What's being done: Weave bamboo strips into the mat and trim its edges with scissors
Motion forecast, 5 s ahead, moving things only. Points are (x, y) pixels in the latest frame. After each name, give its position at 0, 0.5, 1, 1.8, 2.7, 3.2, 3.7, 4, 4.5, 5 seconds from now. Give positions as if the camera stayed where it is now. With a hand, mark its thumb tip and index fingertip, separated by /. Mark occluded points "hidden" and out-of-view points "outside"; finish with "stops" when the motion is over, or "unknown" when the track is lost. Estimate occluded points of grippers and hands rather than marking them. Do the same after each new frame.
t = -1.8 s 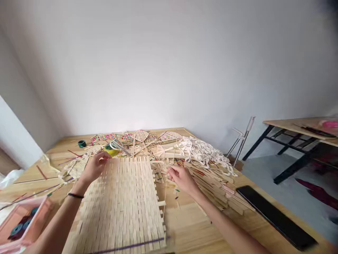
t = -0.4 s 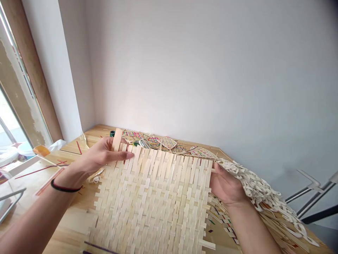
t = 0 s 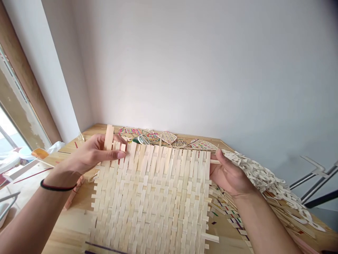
left hand: (127, 154)/(117, 156) (123, 143)/(120, 152) (126, 141)/(115, 150) (121, 142)/(119, 149) (123, 149)/(121, 150) (125, 148)/(126, 143) (122, 155)/(123, 154) (121, 153)/(119, 155) (116, 155)/(111, 157) (120, 146)/(120, 147)
right hand: (217, 148)/(195, 158) (222, 142)/(193, 151) (220, 142)/(185, 148) (217, 143)/(187, 149) (213, 144)/(187, 153) (213, 144)/(189, 150) stops

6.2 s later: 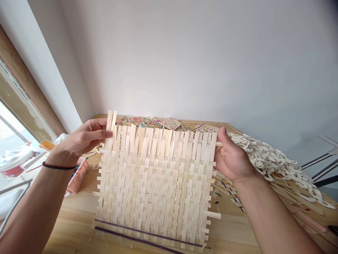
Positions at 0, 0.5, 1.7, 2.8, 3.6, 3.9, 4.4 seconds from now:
right hand: (216, 126)/(190, 132) (218, 125)/(186, 132) (220, 124)/(187, 137) (221, 124)/(184, 131) (219, 125)/(182, 134) (220, 125)/(181, 136) (222, 127)/(183, 141)

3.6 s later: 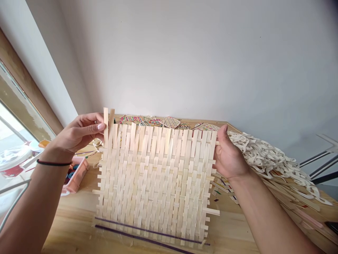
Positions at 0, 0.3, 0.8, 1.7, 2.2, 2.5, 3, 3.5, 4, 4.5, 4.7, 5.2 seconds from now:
woven bamboo mat: (156, 182) (156, 182) (157, 182) (150, 181) (150, 181) (151, 180) (151, 181) (151, 182) (151, 184) (151, 184) (150, 185) (147, 186)
left hand: (105, 125)/(104, 129) (105, 124)/(103, 128) (109, 125)/(107, 124) (125, 131)/(122, 131) (125, 130)/(121, 132) (125, 129)/(121, 131) (124, 132)/(120, 135) (125, 136)/(121, 138) (127, 143)/(121, 142) (126, 148)/(121, 148) (126, 147)/(123, 147) (129, 146)/(126, 144)
right hand: (220, 121)/(182, 130) (221, 121)/(181, 133) (223, 123)/(183, 138) (192, 143)/(190, 142) unknown

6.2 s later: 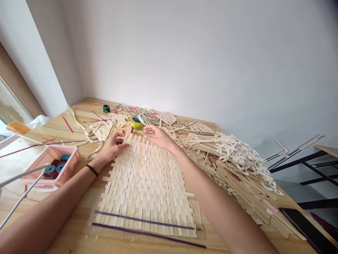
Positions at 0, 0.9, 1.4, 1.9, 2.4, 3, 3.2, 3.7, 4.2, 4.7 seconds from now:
right hand: (143, 138)/(143, 131) (129, 142)/(124, 128) (128, 145)/(124, 131) (129, 145)/(125, 129) (126, 143)/(124, 126) (127, 143)/(124, 131) (128, 143)/(126, 133) (147, 128)/(144, 126) (164, 151)/(161, 150) (163, 151)/(161, 152)

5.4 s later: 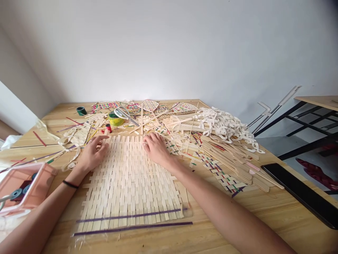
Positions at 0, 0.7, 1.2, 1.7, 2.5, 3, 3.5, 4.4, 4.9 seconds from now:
left hand: (109, 144)/(109, 139) (115, 148)/(112, 143) (116, 148)/(112, 143) (115, 147)/(112, 143) (113, 146)/(111, 143) (113, 146)/(111, 143) (111, 145)/(110, 143) (113, 146)/(110, 144) (114, 146)/(111, 144)
right hand: (145, 143)/(144, 145) (145, 143)/(144, 145) (144, 142)/(143, 144) (149, 141)/(145, 142) (165, 140)/(163, 144) (166, 141)/(167, 143) (163, 140)/(166, 143) (153, 138)/(151, 142) (141, 146)/(139, 146)

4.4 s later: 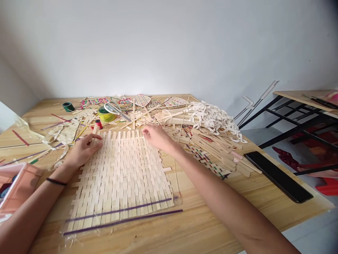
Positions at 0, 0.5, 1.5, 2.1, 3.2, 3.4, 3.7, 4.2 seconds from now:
right hand: (145, 134)/(143, 138) (133, 142)/(132, 142) (134, 142)/(132, 143) (134, 142)/(132, 143) (134, 142)/(133, 142) (134, 142)/(133, 142) (134, 143)/(132, 142) (150, 133)/(143, 135)

